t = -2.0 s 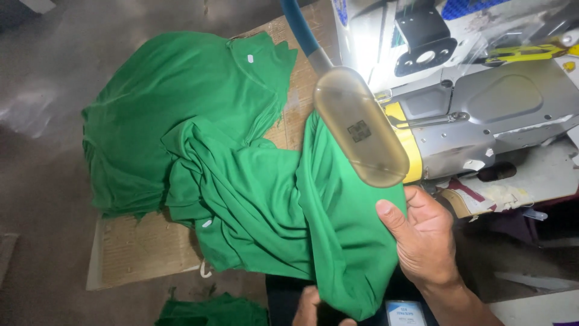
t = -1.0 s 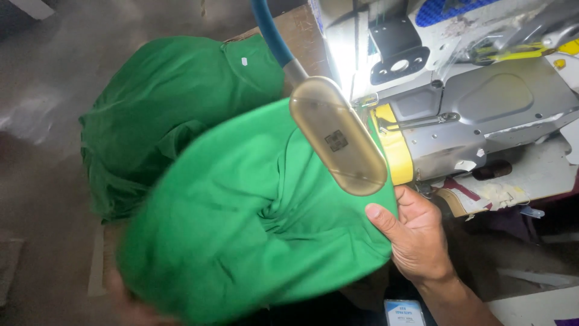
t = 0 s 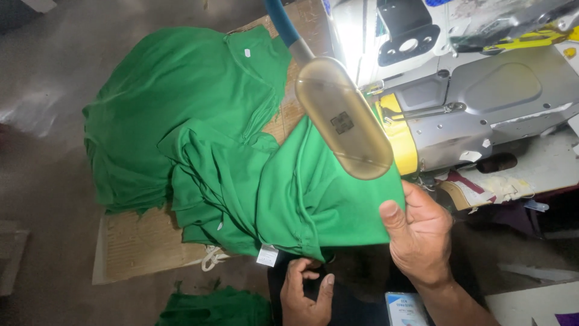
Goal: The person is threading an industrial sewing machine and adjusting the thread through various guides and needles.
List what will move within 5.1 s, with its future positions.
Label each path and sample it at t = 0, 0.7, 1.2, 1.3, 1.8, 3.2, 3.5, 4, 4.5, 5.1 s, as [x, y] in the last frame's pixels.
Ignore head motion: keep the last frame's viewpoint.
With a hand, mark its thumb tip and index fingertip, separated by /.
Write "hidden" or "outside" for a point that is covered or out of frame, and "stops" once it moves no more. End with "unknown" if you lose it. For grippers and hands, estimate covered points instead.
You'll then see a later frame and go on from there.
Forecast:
green T-shirt: [294, 195] [305, 193] [297, 208] [296, 209] [292, 200] [266, 195] [264, 191] [253, 197] [252, 196] [284, 199]
left hand: [328, 275]/[312, 262] [283, 174]/[279, 180] [275, 305]/[276, 277] [296, 306]/[301, 282] [313, 260]/[290, 251] [342, 186]/[354, 162] [363, 179]/[358, 165] [323, 137]/[315, 151] [332, 133]/[317, 144] [320, 119]/[314, 128]
right hand: [384, 203]/[379, 182] [376, 194]/[376, 177] [376, 192]/[376, 180] [377, 192]/[378, 180] [376, 197]/[377, 182] [385, 211]/[379, 204] [390, 193]/[385, 184] [389, 176]/[392, 181] [384, 169]/[393, 182] [382, 167]/[388, 182]

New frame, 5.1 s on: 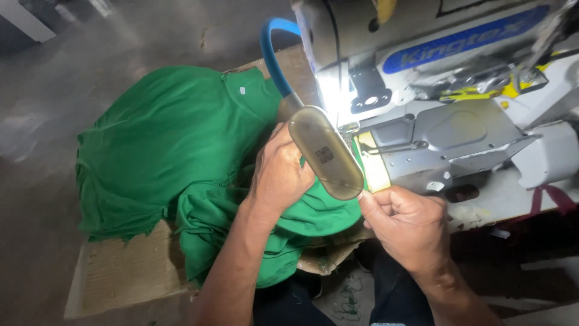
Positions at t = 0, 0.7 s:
green T-shirt: [276, 222] [292, 214]
left hand: [310, 150]/[304, 158] [325, 161]/[318, 157]
right hand: [364, 194]/[370, 208] [377, 248]/[379, 257]

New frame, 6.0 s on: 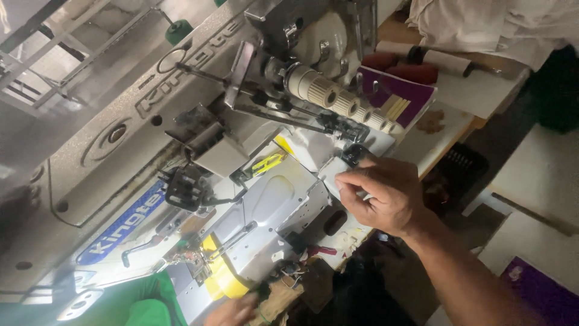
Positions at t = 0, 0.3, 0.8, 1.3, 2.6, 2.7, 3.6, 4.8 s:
green sewing thread: [338, 176] [339, 176] [339, 179] [362, 139] [431, 93] [433, 92] [414, 92] [450, 150]
left hand: [276, 305]/[277, 274] [335, 181]/[324, 162] [328, 178]/[342, 171] [336, 197]/[347, 188] [334, 199]/[346, 193] stops
right hand: [341, 176]/[338, 177] [339, 187]/[344, 190] [341, 193]/[345, 187] [380, 97]/[390, 83] outside/[567, 73] outside/[565, 70] [452, 87]/[451, 88] [536, 194]/[527, 187]

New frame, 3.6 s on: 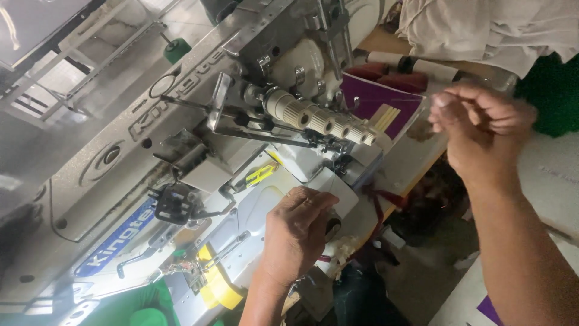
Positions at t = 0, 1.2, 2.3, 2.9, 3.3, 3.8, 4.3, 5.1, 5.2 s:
green sewing thread: [398, 100] [431, 155] [399, 189] [400, 209] [397, 201] [408, 198] [455, 164] [401, 164] [393, 166]
left hand: [325, 205]/[335, 199] [323, 204]/[333, 198] [413, 221]/[422, 212] [429, 259]/[437, 247] [422, 275]/[424, 266] [398, 239]/[409, 218] [418, 167]/[418, 162] [399, 146]/[405, 147] [392, 147]/[394, 148]
right hand: [435, 94]/[434, 95] [512, 196]/[503, 190] [460, 248]/[446, 245] [409, 151]/[381, 152] [403, 194]/[391, 189] [428, 214]/[420, 209] [480, 173]/[471, 161] [393, 187]/[397, 184] [403, 186]/[405, 185]

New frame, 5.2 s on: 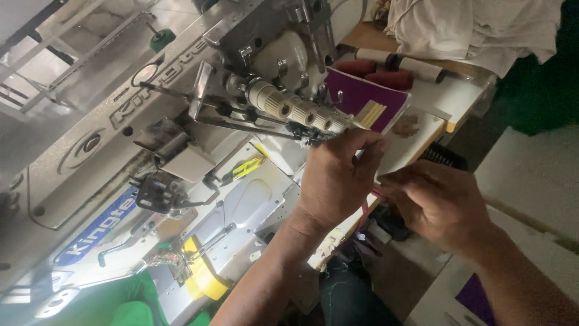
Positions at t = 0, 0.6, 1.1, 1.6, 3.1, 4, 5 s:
green sewing thread: [380, 165] [384, 138] [374, 165] [387, 185] [411, 178] [414, 180] [361, 160]
left hand: [380, 147]/[381, 148] [378, 154]/[385, 157] [366, 157]/[372, 155] [370, 162]/[369, 157] [369, 171]/[374, 169] [348, 156]/[356, 166] [354, 158]/[362, 159]
right hand: [390, 185]/[392, 183] [383, 130]/[384, 124] [375, 174]/[375, 176] [397, 202]/[402, 182] [471, 207]/[466, 216] [476, 199]/[469, 206] [364, 166]/[362, 147]

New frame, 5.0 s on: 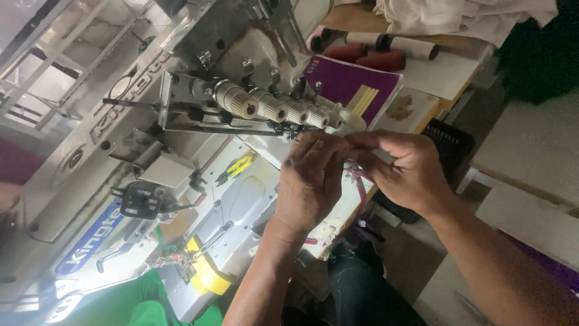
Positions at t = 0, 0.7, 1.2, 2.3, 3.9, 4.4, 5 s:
green sewing thread: [348, 147] [369, 153] [379, 161] [365, 150] hidden hidden hidden
dark-handled scissors: [472, 310] [472, 310] [472, 310] outside [486, 308] hidden hidden
left hand: [340, 146]/[349, 146] [365, 170]/[370, 145] [353, 157]/[354, 159] [358, 149]/[358, 158] [371, 198]/[381, 177] outside [176, 267]/[186, 244]
right hand: [353, 153]/[349, 133] [375, 156]/[370, 154] [400, 164]/[404, 159] outside [495, 325]/[520, 310] unknown

